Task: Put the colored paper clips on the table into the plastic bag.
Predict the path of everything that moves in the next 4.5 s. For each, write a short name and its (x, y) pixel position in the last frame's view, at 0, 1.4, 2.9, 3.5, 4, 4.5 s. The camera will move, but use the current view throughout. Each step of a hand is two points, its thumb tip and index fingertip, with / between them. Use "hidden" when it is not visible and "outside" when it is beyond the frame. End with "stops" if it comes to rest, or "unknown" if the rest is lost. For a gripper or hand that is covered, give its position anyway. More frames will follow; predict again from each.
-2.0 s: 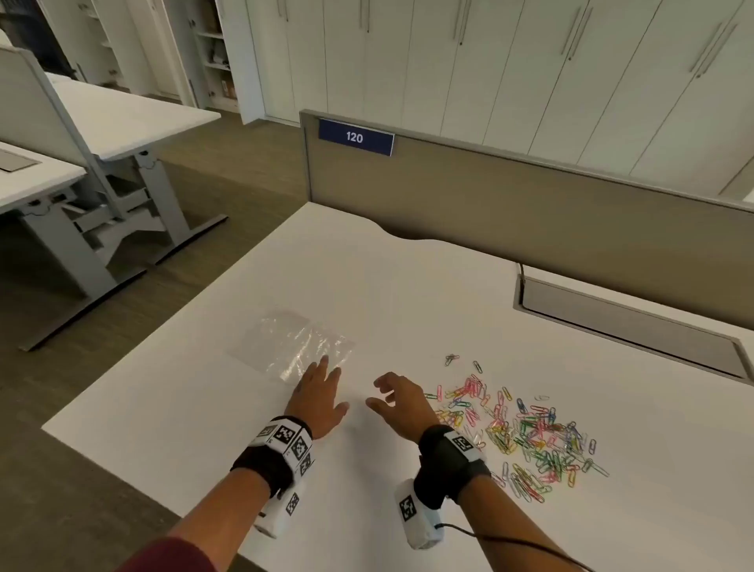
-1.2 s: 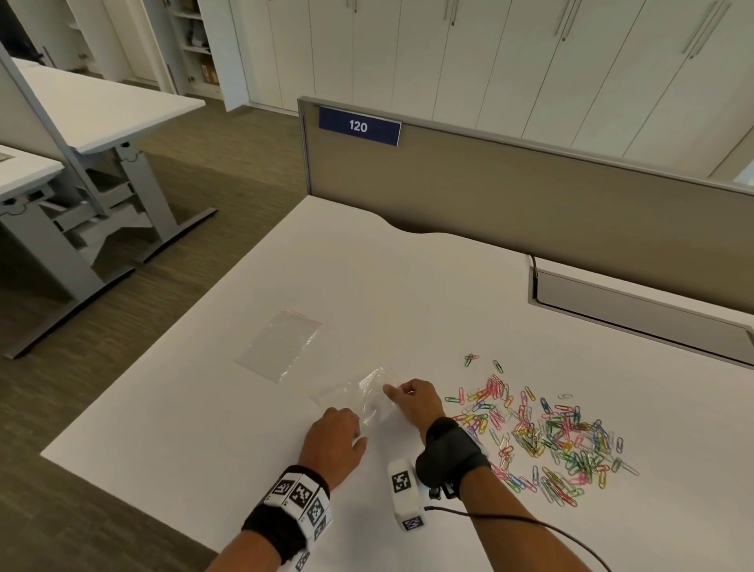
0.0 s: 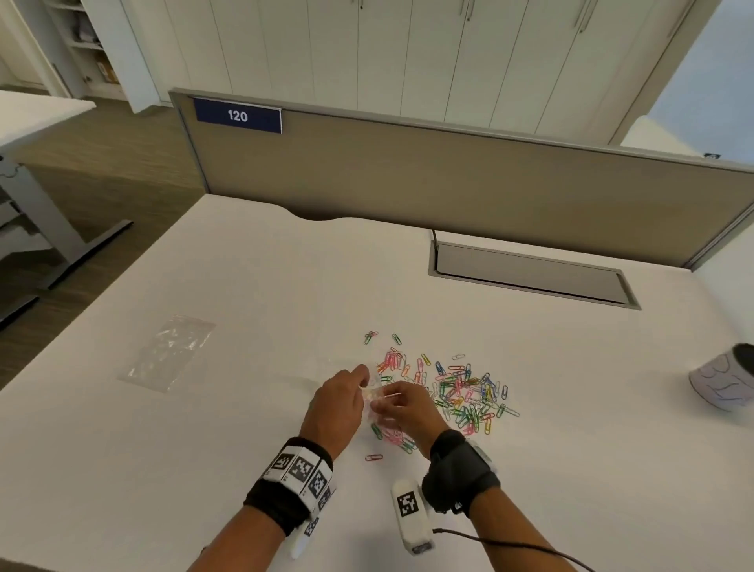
transparent plastic bag: (360, 399) (372, 396) (367, 396) (370, 398) (393, 404) (393, 398)
bunch of colored paper clips: (448, 395) (429, 404) (417, 397) (410, 398) stops
left hand: (358, 388)/(366, 384) (396, 414)/(397, 380) (401, 411)/(401, 374) (401, 404)/(397, 368) (388, 382)/(384, 374) (379, 385)/(376, 385)
right hand: (371, 403)/(377, 399) (449, 383)/(452, 378) (411, 384)/(407, 382) (419, 388)/(399, 385) (412, 398)/(398, 394) (432, 394)/(444, 385)

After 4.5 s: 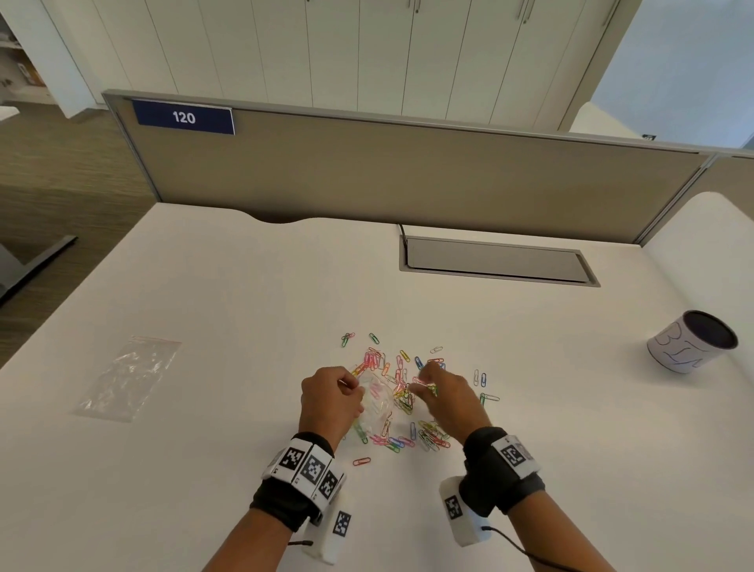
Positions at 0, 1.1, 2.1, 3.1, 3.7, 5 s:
left hand: (360, 388)/(357, 388) (368, 388)/(367, 388) (367, 386)/(367, 388) (377, 388)/(376, 390) (378, 389)/(375, 390) (367, 389)/(368, 392)
right hand: (413, 391)/(425, 380) (441, 401)/(442, 392) (411, 382)/(397, 374) (438, 407)/(429, 400) (431, 394)/(432, 384) (398, 408)/(409, 376)

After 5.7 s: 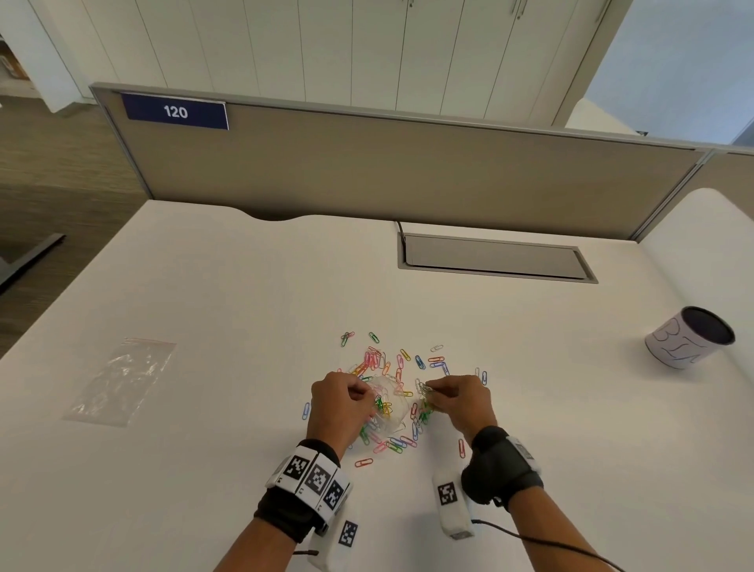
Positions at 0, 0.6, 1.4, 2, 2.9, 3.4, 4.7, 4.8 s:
transparent plastic bag: (386, 407) (383, 413) (385, 407) (383, 406) (379, 409) (381, 403) (313, 419) (315, 419)
bunch of colored paper clips: (395, 405) (386, 406) (384, 410) (381, 410) (379, 409) (376, 413) (295, 440) (296, 442)
left hand: (372, 390)/(372, 392) (376, 391)/(374, 390) (372, 386)/(371, 387) (373, 389)/(372, 390) (373, 387)/(371, 389) (368, 386)/(367, 386) (307, 393)/(311, 397) (309, 392)/(312, 398)
right hand: (430, 396)/(428, 385) (392, 398)/(388, 390) (391, 454)/(407, 389) (421, 410)/(413, 412) (392, 386)/(382, 387) (421, 399)/(426, 386) (376, 398)/(365, 397) (378, 399)/(366, 396)

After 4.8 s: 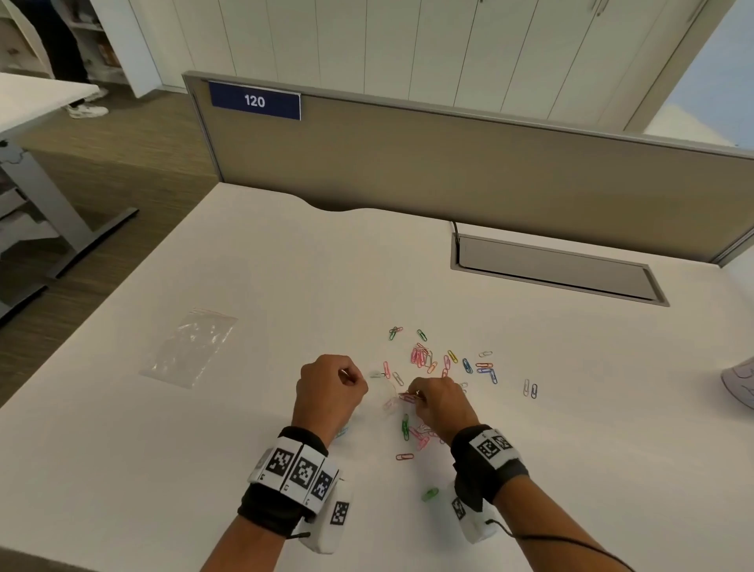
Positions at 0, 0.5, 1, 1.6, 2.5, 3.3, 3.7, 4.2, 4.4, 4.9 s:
transparent plastic bag: (365, 407) (372, 411) (364, 414) (368, 406) (388, 409) stops
bunch of colored paper clips: (346, 426) (385, 390) (358, 419) (353, 421) (372, 423) (374, 421) (367, 427) stops
left hand: (362, 380)/(364, 386) (367, 386)/(366, 392) (360, 385)/(360, 388) (358, 389)/(359, 394) (378, 392)/(378, 396) stops
right hand: (423, 397)/(411, 392) (388, 394)/(389, 377) (393, 397)/(367, 397) (405, 413)/(391, 393) (422, 416)/(416, 411) (394, 410)/(393, 397) (425, 421)/(431, 395) (419, 438)/(426, 390) (429, 437)/(409, 417) (438, 418)/(434, 416)

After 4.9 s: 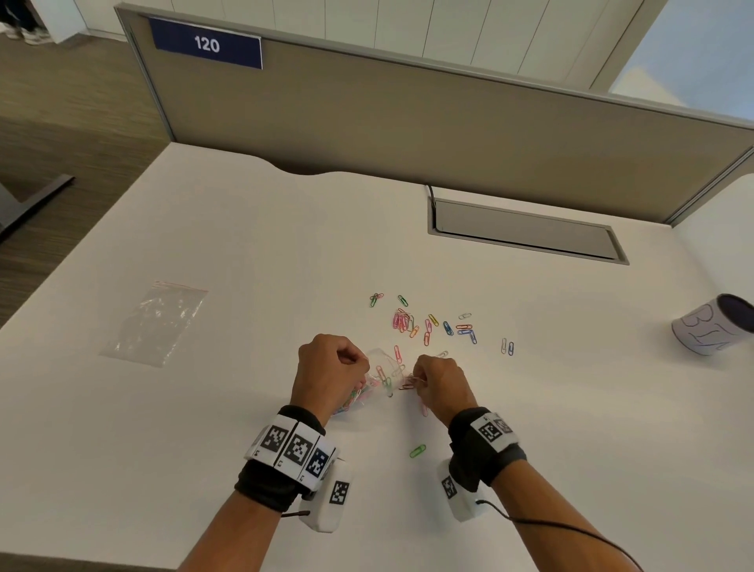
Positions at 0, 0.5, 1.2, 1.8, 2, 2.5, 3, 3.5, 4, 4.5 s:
transparent plastic bag: (376, 376) (381, 377) (383, 374) (381, 376) (383, 374) (389, 375) (397, 377) (391, 381) (393, 382) (393, 376)
bunch of colored paper clips: (359, 395) (367, 389) (369, 387) (366, 392) (365, 394) (372, 393) (379, 393) stops
left hand: (364, 359)/(364, 363) (373, 360)/(371, 363) (373, 357)/(372, 361) (369, 357)/(369, 362) (373, 357)/(372, 361) (379, 356)/(378, 361) (386, 359)/(385, 363) (384, 359)/(383, 362) (389, 361)/(385, 363) (381, 360)/(382, 364)
right hand: (423, 379)/(419, 378) (407, 363)/(411, 358) (431, 423)/(442, 394) (402, 383)/(391, 376) (411, 350)/(407, 337) (414, 381)/(410, 357) (436, 363)/(431, 358) (403, 373)/(402, 362) (400, 368)/(394, 364) (404, 408)/(412, 395)

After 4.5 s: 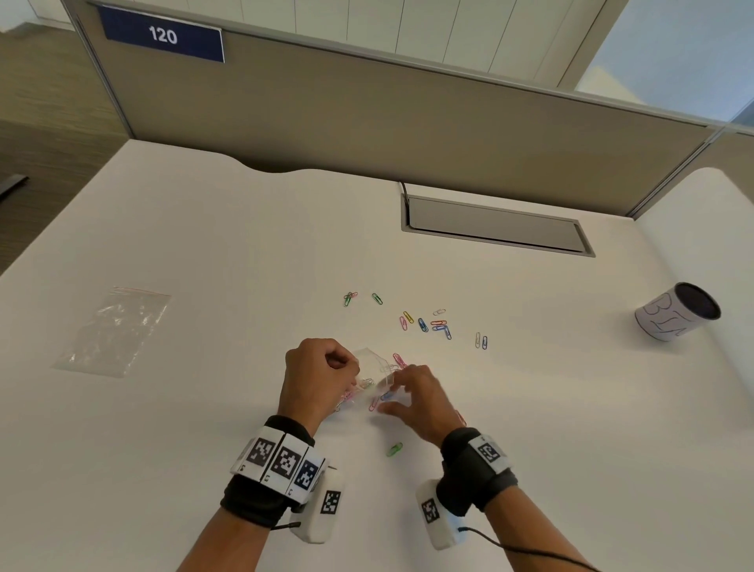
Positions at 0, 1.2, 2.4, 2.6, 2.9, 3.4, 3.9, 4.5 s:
transparent plastic bag: (366, 376) (367, 378) (368, 376) (369, 378) (369, 377) (278, 362) (276, 364) (331, 363)
bunch of colored paper clips: (352, 393) (355, 394) (359, 387) (357, 388) (357, 388) (271, 370) (272, 369) (315, 379)
left hand: (354, 360)/(354, 365) (352, 364)/(354, 371) (353, 363)/(354, 367) (354, 363)/(355, 367) (353, 362)/(354, 366) (245, 351)/(250, 348) (245, 351)/(248, 349) (315, 346)/(316, 350)
right hand: (379, 407)/(387, 393) (403, 384)/(396, 381) (391, 367)/(387, 362) (453, 419)/(460, 395) (419, 400)/(423, 378) (338, 412)/(328, 398) (351, 380)/(352, 352) (364, 341)/(369, 308)

